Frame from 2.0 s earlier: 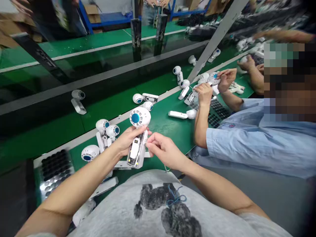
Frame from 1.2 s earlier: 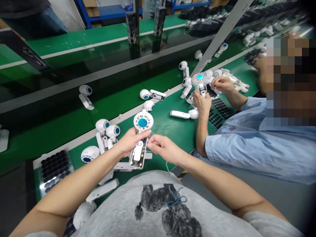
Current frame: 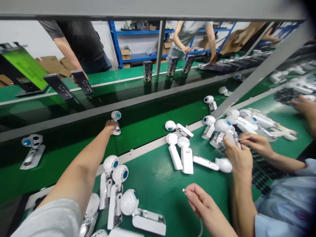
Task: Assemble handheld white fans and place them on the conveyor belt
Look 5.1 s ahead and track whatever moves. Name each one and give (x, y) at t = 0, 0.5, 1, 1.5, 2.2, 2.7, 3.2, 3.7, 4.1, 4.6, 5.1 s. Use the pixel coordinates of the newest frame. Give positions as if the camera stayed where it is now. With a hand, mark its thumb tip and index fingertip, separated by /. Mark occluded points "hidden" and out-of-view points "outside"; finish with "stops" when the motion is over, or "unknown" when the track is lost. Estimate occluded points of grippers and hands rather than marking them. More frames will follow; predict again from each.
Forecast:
white charging cable plug: (184, 191) (169, 189) (170, 215) (169, 233) (222, 209) (186, 193) (182, 179) (188, 200) (185, 229) outside (174, 220)
white handheld fan: (116, 122) (156, 183) outside outside (131, 168) (167, 158) stops
white fan with soccer-ball head: (33, 151) (33, 151) (33, 151) (33, 151) (33, 151) (33, 151) (54, 169) (98, 204) outside outside outside
left hand: (122, 117)/(123, 118) (152, 155)/(155, 166) (169, 188)/(165, 183) (168, 199)/(166, 189) (140, 150)/(140, 155) (153, 138)/(148, 136) unknown
right hand: (186, 187)/(188, 198) (172, 192)/(171, 196) (173, 217)/(174, 223) (170, 233)/outside (216, 210)/(216, 217) (188, 194)/(188, 201) (184, 180)/(186, 188) (193, 203)/(192, 207) (191, 234)/(190, 233) outside (173, 225)/(176, 229)

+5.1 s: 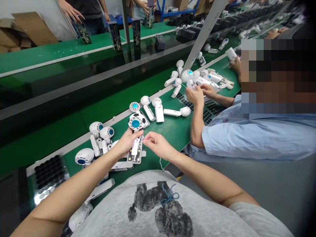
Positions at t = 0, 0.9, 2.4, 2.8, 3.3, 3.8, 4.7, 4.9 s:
white charging cable plug: (143, 140) (151, 142) (143, 153) (141, 155) (151, 138) (146, 139) (135, 150) (137, 153)
white fan with soccer-ball head: (136, 137) (131, 117) stops
white handheld fan: (117, 167) (116, 167) (132, 149) (131, 156) (115, 136) (119, 123) stops
white handheld fan: (107, 139) (107, 139) (107, 139) (107, 139) (107, 139) (106, 144) (127, 144) (131, 147)
left hand: (146, 132)/(144, 130) (126, 162)/(133, 151) (126, 130)/(140, 138) (131, 134)/(138, 144) (123, 125)/(123, 128) (113, 142)/(104, 138) (130, 136)/(132, 138) (137, 141)/(137, 138)
right hand: (143, 142)/(145, 143) (148, 144)/(151, 143) (144, 154)/(145, 158) (141, 155)/(142, 159) (151, 138)/(151, 142) (146, 140)/(146, 143) (136, 151)/(137, 154) (138, 155)/(140, 159)

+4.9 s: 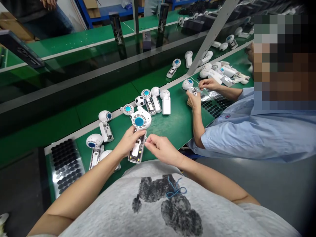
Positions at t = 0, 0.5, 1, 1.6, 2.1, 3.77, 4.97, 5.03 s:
white charging cable plug: (145, 142) (149, 141) (162, 132) (152, 132) (140, 139) (159, 133) (140, 143) (138, 145)
white handheld fan: (139, 136) (138, 136) (131, 119) (170, 99) stops
white handheld fan: (106, 126) (106, 126) (106, 126) (103, 121) (130, 134) hidden (161, 102) (161, 102)
white handheld fan: (106, 157) (106, 157) (106, 157) (106, 157) (106, 157) (106, 157) (127, 140) (128, 140)
left hand: (145, 130)/(145, 128) (138, 127)/(137, 128) (136, 117)/(135, 120) (111, 118)/(108, 117) (129, 118)/(136, 122) unknown
right hand: (146, 143)/(148, 147) (153, 138)/(154, 141) (163, 130)/(163, 135) (153, 133)/(154, 136) (142, 140)/(143, 143) (158, 135)/(160, 139) (142, 144)/(144, 150) (140, 144)/(144, 151)

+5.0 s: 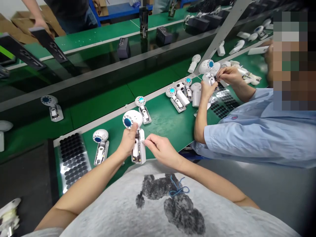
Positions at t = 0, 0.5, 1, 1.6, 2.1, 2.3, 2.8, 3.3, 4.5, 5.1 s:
white charging cable plug: (144, 142) (146, 142) (157, 137) (165, 130) (157, 124) (154, 121) (150, 123) (153, 132) (167, 128) (154, 129)
white handheld fan: (136, 136) (140, 137) (129, 116) (196, 59) stops
white handheld fan: (53, 108) (53, 108) (53, 108) (53, 108) (77, 86) (96, 83) (141, 109) (147, 119) (151, 105) (150, 109)
left hand: (137, 122)/(139, 133) (139, 120)/(148, 130) (130, 108)/(131, 113) (132, 91)/(122, 88) (86, 89)/(88, 90) (103, 94)/(107, 96) (147, 109)/(148, 113) (154, 118)/(152, 117) (154, 104)/(152, 104) (109, 145)/(101, 143)
right hand: (146, 141)/(149, 148) (146, 142)/(148, 149) (158, 135)/(160, 141) (164, 128)/(166, 136) (158, 123)/(160, 131) (155, 120)/(155, 127) (152, 123)/(152, 131) (155, 131)/(154, 137) (170, 126)/(169, 132) (155, 130)/(155, 134)

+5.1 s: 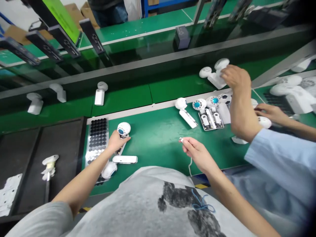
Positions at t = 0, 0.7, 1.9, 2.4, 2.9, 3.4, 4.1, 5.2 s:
white charging cable plug: (181, 140) (169, 150) (178, 160) (194, 149) (189, 138) (180, 133) (174, 148) (177, 152)
white handheld fan: (122, 137) (176, 148) (187, 158) (186, 113) (195, 110) stops
white handheld fan: (101, 93) (101, 93) (101, 93) (101, 93) (131, 81) (165, 107) (187, 149) (190, 148)
left hand: (129, 138)/(123, 134) (176, 129)/(170, 134) (172, 142)/(167, 140) (181, 114)/(180, 117) (132, 80)/(128, 79) (157, 108)/(164, 111) (179, 130)/(173, 137) (187, 140)/(180, 141)
right hand: (182, 141)/(180, 145) (172, 151)/(170, 156) (186, 158)/(186, 163) (195, 146)/(193, 152) (192, 137)/(188, 143) (183, 133)/(181, 139) (176, 149)/(177, 156) (178, 152)/(179, 160)

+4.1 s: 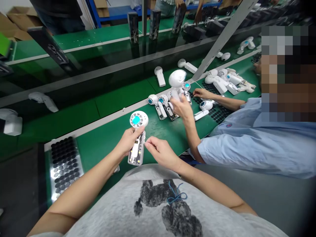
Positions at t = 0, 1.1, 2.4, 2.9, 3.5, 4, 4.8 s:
white charging cable plug: (145, 143) (150, 146) (158, 141) (152, 143) (143, 146) (146, 146) (146, 148)
white handheld fan: (137, 137) (144, 141) (139, 106) stops
white handheld fan: (116, 169) hidden (121, 147) (144, 141) (135, 140) (139, 144) (139, 144)
left hand: (145, 126)/(143, 134) (154, 133)/(151, 135) (128, 149)/(132, 148) (144, 146)/(141, 138) (143, 126)/(140, 135) (146, 133)/(145, 136) (146, 140)/(144, 134)
right hand: (146, 143)/(149, 149) (150, 146)/(152, 152) (159, 140)/(157, 145) (154, 141)/(152, 146) (145, 145)/(147, 152) (148, 146)/(148, 152) (145, 151)/(148, 157)

